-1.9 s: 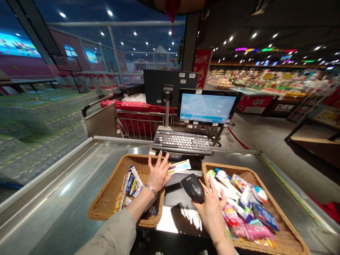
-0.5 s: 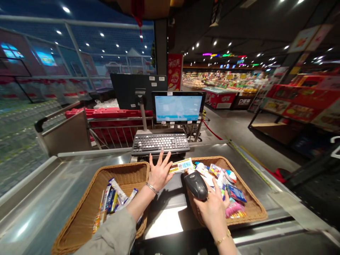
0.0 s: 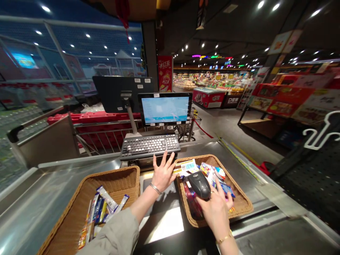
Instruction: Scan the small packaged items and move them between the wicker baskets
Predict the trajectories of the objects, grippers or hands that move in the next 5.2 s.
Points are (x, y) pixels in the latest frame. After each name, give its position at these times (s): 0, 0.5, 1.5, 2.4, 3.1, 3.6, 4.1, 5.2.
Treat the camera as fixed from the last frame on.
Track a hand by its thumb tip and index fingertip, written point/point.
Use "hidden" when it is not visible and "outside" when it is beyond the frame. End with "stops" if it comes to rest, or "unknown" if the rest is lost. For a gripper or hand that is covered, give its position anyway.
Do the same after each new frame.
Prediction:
black handheld barcode scanner: (199, 184) (217, 185) (221, 187) (176, 184) (159, 192) (160, 193) (164, 191) (167, 190)
flat white, brown and blue candy pack: (184, 168) (196, 169) (201, 177) stops
left hand: (177, 173)/(177, 163) (188, 173)/(188, 165) (191, 171)/(191, 159) (145, 189)/(138, 172) (111, 206)/(106, 192) (99, 212)/(102, 197) (106, 201)/(109, 199) (109, 198)/(111, 199)
right hand: (196, 190)/(200, 183) (214, 190)/(218, 190) (218, 191)/(220, 191) (175, 192)/(177, 188) (158, 201)/(161, 195) (158, 202)/(162, 198) (162, 199)/(167, 195) (165, 198)/(169, 194)

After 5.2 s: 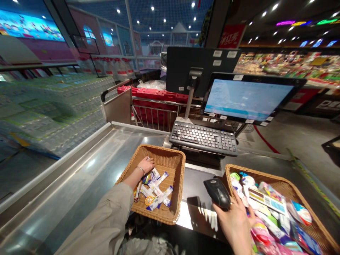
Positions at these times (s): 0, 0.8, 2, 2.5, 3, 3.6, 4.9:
black handheld barcode scanner: (218, 193) (219, 197) (214, 194) (212, 195) (211, 196) (210, 196) (254, 213)
white stick packet with blue ends: (155, 172) (156, 170) (185, 164) (193, 168) (193, 168) (194, 167) (233, 174)
left hand: (153, 166)/(153, 167) (152, 164)/(152, 167) (177, 163)/(178, 160) (186, 167)/(186, 164) (187, 168)/(187, 165) (188, 168)/(188, 165) (222, 171)/(224, 169)
right hand: (216, 201)/(219, 199) (218, 204)/(220, 201) (214, 203)/(215, 197) (215, 205)/(214, 196) (213, 207)/(212, 198) (213, 208)/(211, 199) (254, 224)/(255, 215)

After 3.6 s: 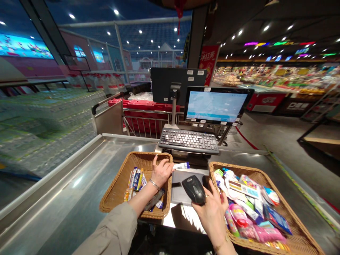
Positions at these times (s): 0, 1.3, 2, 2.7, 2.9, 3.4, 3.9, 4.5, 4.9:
black handheld barcode scanner: (194, 190) (230, 198) (251, 210) (271, 219) (273, 219) (253, 206) (221, 194) (197, 192) (194, 193)
white stick packet with blue ends: (180, 166) (210, 168) (226, 172) (238, 175) (244, 177) (242, 175) stops
left hand: (175, 168)/(175, 165) (203, 166)/(204, 165) (222, 169)/(222, 168) (237, 173)/(235, 172) (241, 175)/(244, 167) (226, 177)/(227, 160) (194, 183)/(192, 163) (146, 179)/(146, 167) (135, 185)/(140, 176)
right hand: (196, 200)/(195, 192) (230, 207)/(231, 200) (248, 215)/(251, 214) (268, 224)/(272, 221) (269, 225)/(274, 222) (251, 211)/(253, 209) (221, 203)/(222, 196) (197, 201)/(199, 196) (195, 201)/(196, 197)

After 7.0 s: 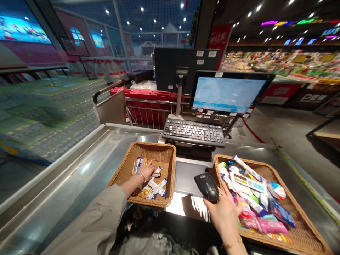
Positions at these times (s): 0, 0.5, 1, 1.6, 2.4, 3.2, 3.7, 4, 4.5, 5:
thin brown snack stick: (154, 174) (153, 176) (155, 173) (155, 165) (164, 158) (180, 159) (185, 160) (186, 160) (187, 160) (189, 159)
left hand: (154, 175)/(154, 173) (150, 178)/(150, 177) (153, 174)/(154, 171) (152, 164)/(152, 164) (159, 159)/(159, 158) (175, 158)/(175, 157) (179, 159)/(179, 158) (180, 159)/(181, 159) (181, 159)/(182, 159) (184, 158)/(184, 158)
right hand: (207, 195)/(208, 191) (207, 197)/(209, 193) (207, 196)/(209, 193) (203, 191)/(205, 185) (202, 190)/(203, 186) (208, 191)/(208, 183) (208, 192)/(207, 185) (208, 193)/(207, 186) (209, 194)/(207, 189) (212, 195)/(211, 189)

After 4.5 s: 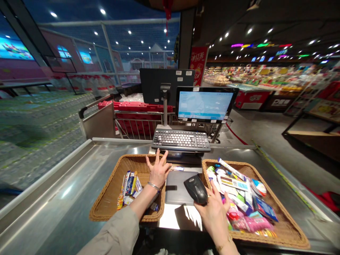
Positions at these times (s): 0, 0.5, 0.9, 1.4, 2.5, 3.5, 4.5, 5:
black handheld barcode scanner: (196, 190) (199, 190) (209, 192) (225, 197) (282, 216) (252, 193) (200, 180) (192, 182)
thin brown snack stick: (175, 169) (178, 167) (189, 168) (204, 170) (241, 185) (235, 190) stops
left hand: (171, 168)/(171, 167) (173, 167)/(173, 166) (181, 165)/(183, 165) (198, 166)/(198, 166) (236, 185)/(232, 182) (219, 175)/(217, 160) (150, 173)/(146, 161) (136, 181)/(137, 170)
right hand: (198, 200)/(196, 195) (201, 201)/(199, 194) (211, 201)/(210, 193) (225, 205)/(226, 199) (281, 221)/(281, 219) (252, 199)/(252, 197) (200, 186)/(203, 181) (193, 186)/(196, 180)

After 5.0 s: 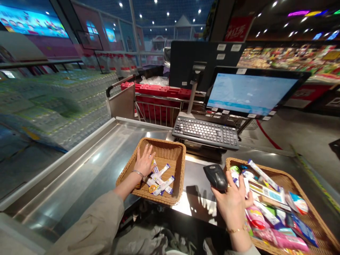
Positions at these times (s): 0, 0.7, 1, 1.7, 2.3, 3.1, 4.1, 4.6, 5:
black handheld barcode scanner: (216, 178) (221, 182) (221, 183) (225, 183) (230, 186) (228, 185) (221, 183) (216, 183) (215, 184)
orange swirl lollipop: (152, 189) (152, 189) (152, 189) hidden hidden (166, 168) (193, 158) (203, 161) (206, 163)
left hand: (155, 164)/(156, 153) (163, 179)/(165, 178) (164, 186)/(164, 182) (165, 174)/(165, 176) (157, 166)/(157, 167) (157, 164)/(156, 166) (177, 159)/(176, 161) (185, 162)/(185, 163) (189, 163)/(188, 164)
right hand: (217, 183)/(219, 177) (221, 188)/(223, 188) (221, 189)/(223, 188) (225, 191)/(228, 186) (230, 194)/(231, 191) (230, 194)/(232, 185) (224, 194)/(223, 191) (220, 194)/(219, 193) (220, 195)/(217, 192)

